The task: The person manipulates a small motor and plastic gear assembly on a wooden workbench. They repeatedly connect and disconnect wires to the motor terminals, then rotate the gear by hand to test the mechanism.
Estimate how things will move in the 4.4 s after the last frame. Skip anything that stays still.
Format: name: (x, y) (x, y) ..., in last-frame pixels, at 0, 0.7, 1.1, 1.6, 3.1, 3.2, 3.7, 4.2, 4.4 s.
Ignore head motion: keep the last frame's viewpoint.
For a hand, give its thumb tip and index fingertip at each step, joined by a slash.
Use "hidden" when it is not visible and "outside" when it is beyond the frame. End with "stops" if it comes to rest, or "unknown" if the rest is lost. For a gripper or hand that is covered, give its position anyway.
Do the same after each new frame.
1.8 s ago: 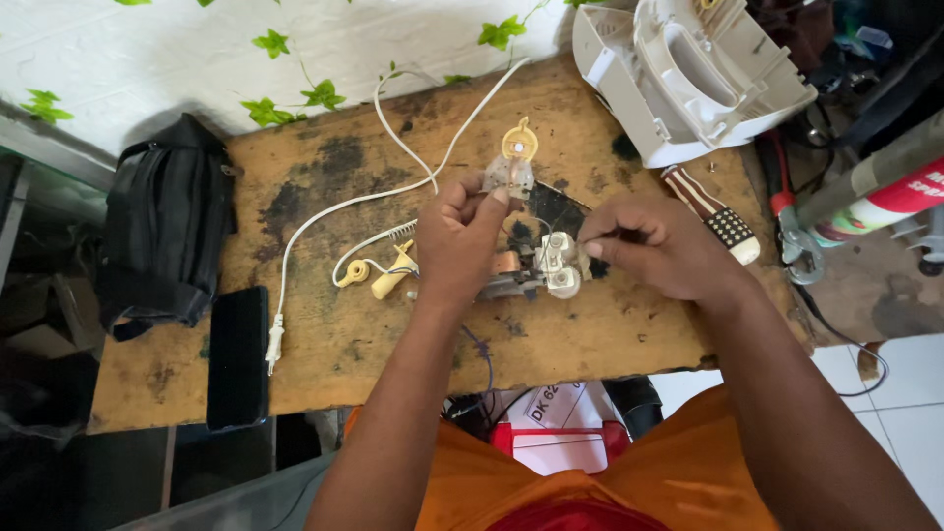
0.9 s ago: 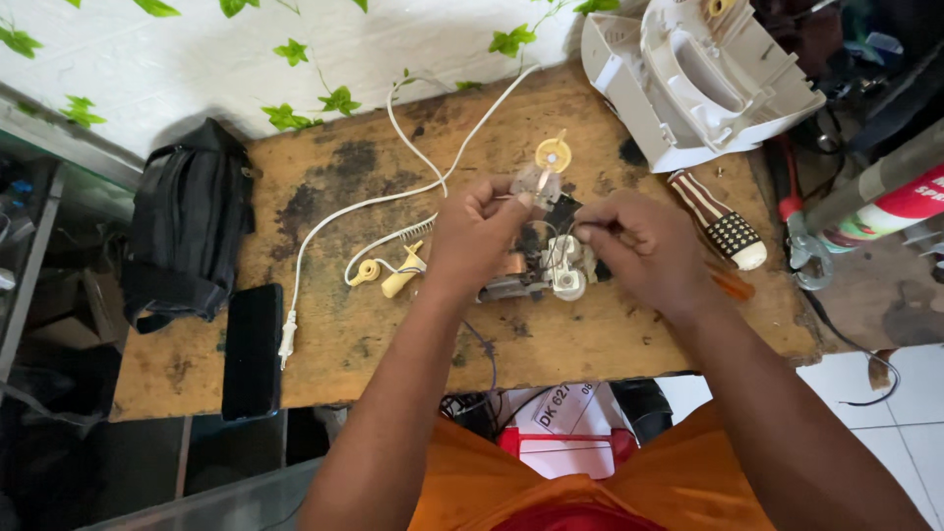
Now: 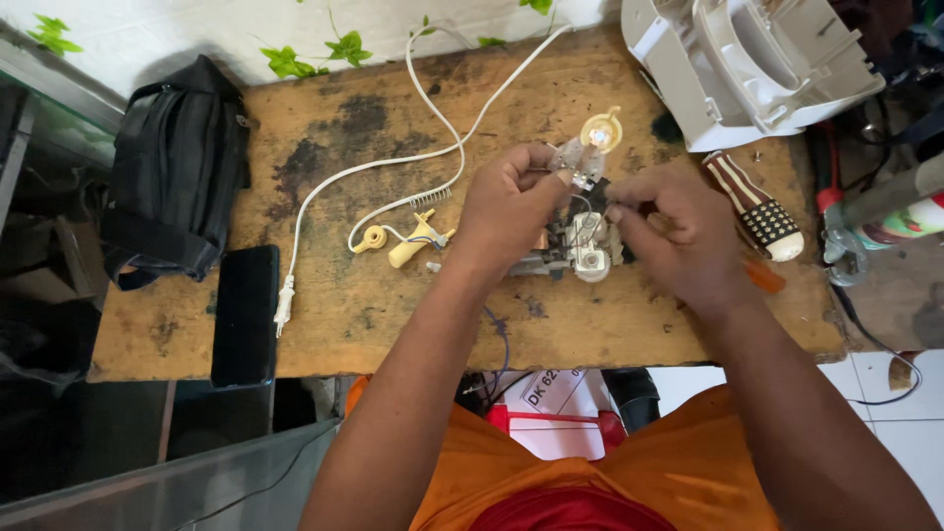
switch plate with yellow plastic gear: (587, 150) (593, 150) (590, 148) (584, 148) (571, 148) (580, 150) (608, 189) (605, 193) (577, 160)
left hand: (568, 178)/(568, 164) (568, 172)/(561, 157) (569, 174)/(562, 159) (563, 172)/(556, 161) (563, 175)/(560, 156) (576, 165)/(571, 144) (583, 220)/(588, 179) (570, 208)/(574, 170) (564, 181)/(557, 147)
right hand: (612, 209)/(610, 197) (610, 213)/(587, 187) (617, 204)/(596, 188) (612, 202)/(605, 196) (617, 208)/(607, 200) (622, 202)/(614, 195) (612, 207)/(632, 163) (620, 198)/(642, 135) (625, 202)/(659, 123)

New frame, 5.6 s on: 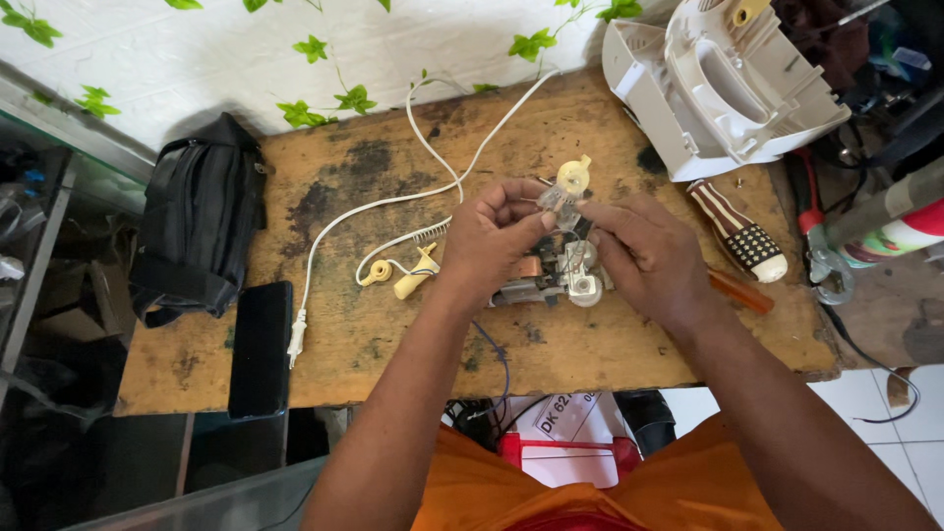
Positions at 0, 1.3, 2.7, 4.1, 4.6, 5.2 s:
switch plate with yellow plastic gear: (565, 196) (581, 209) stops
left hand: (556, 216)/(545, 190) (566, 231)/(564, 202) (566, 232)/(564, 203) (568, 244)/(586, 190) (571, 233)/(574, 190) (568, 230)/(567, 196)
right hand: (594, 232)/(581, 211) (594, 222)/(597, 219) (590, 222)/(595, 213) (593, 221)/(600, 216) (605, 219)/(612, 214) (596, 222)/(594, 225)

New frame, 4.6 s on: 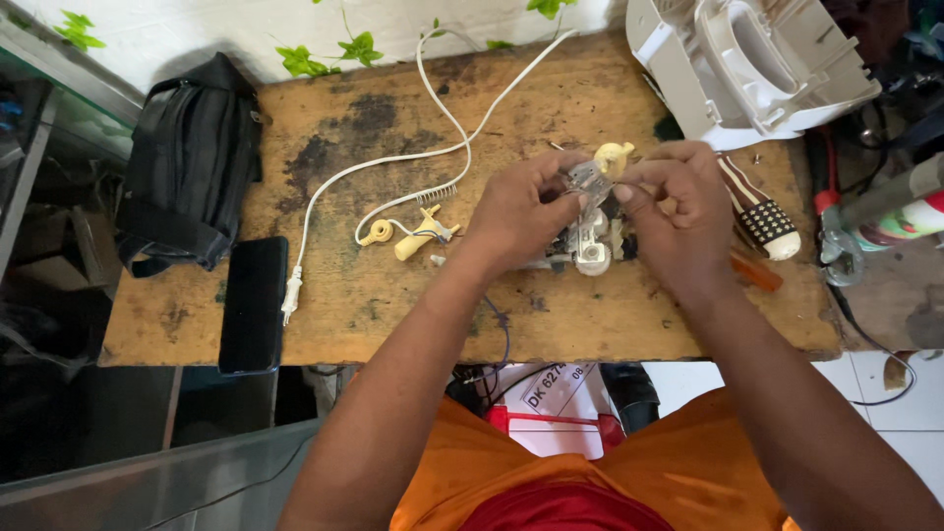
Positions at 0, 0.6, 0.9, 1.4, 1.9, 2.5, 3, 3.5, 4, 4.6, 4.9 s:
left hand: (584, 197)/(589, 153) (581, 194)/(581, 159) (584, 203)/(587, 163) (577, 208)/(587, 163) (577, 206)/(582, 164) (576, 205)/(579, 166) (568, 207)/(576, 181) (576, 209)/(577, 173) (569, 205)/(574, 172) stops
right hand: (622, 184)/(629, 178) (613, 186)/(610, 189) (617, 189)/(616, 185) (605, 189)/(614, 184) (606, 190)/(612, 182) (606, 192)/(615, 188) (610, 193)/(614, 189) (597, 195)/(609, 191) (596, 194)/(606, 190) (600, 196)/(612, 191) (602, 196)/(613, 191)

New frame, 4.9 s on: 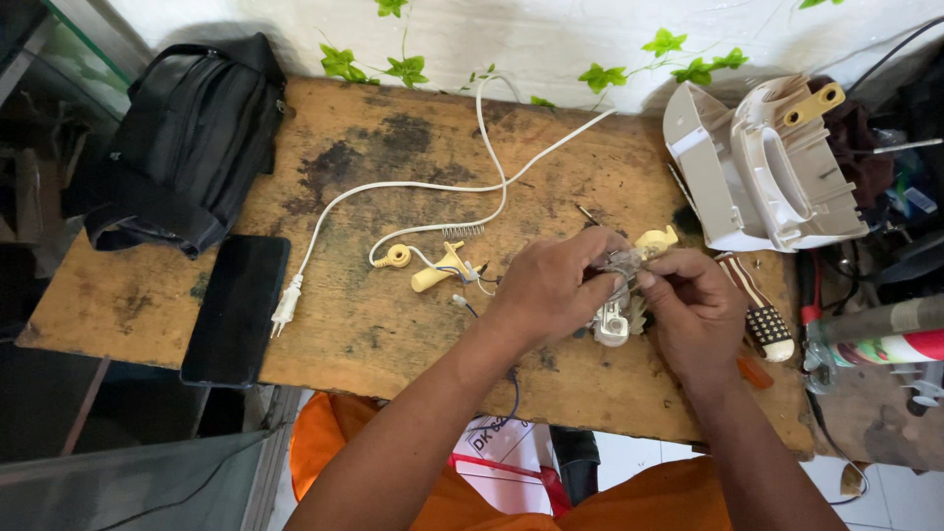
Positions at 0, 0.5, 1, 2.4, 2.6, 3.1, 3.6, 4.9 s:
right hand: (639, 272)/(651, 270) (640, 275)/(656, 272) (638, 276)/(659, 270) (643, 286)/(645, 277) (652, 279)/(653, 272) (663, 275)/(655, 292) (651, 280)/(654, 280) (647, 278)/(652, 273)

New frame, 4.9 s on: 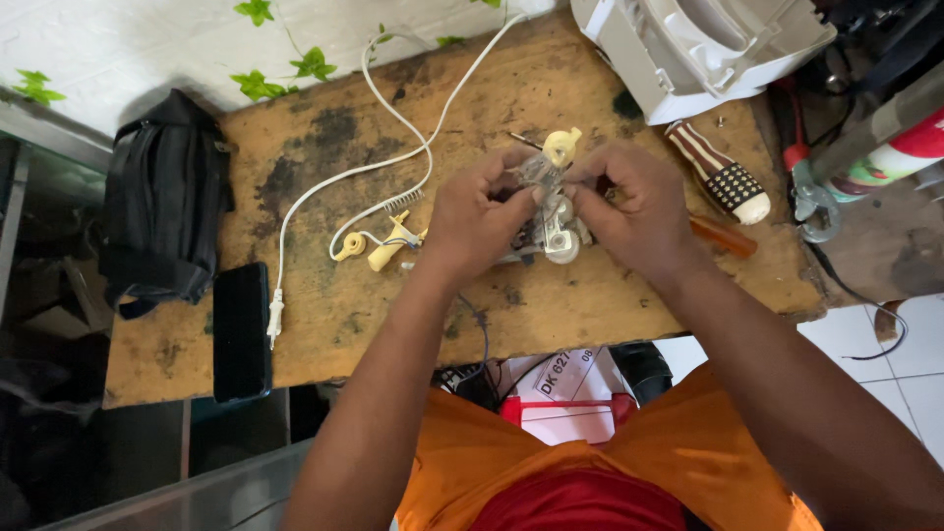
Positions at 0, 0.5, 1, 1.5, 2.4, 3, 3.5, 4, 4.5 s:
left hand: (543, 189)/(541, 147) (526, 190)/(524, 132) (541, 192)/(530, 154) (537, 189)/(532, 160) (531, 190)/(524, 159) (539, 194)/(527, 170) stops

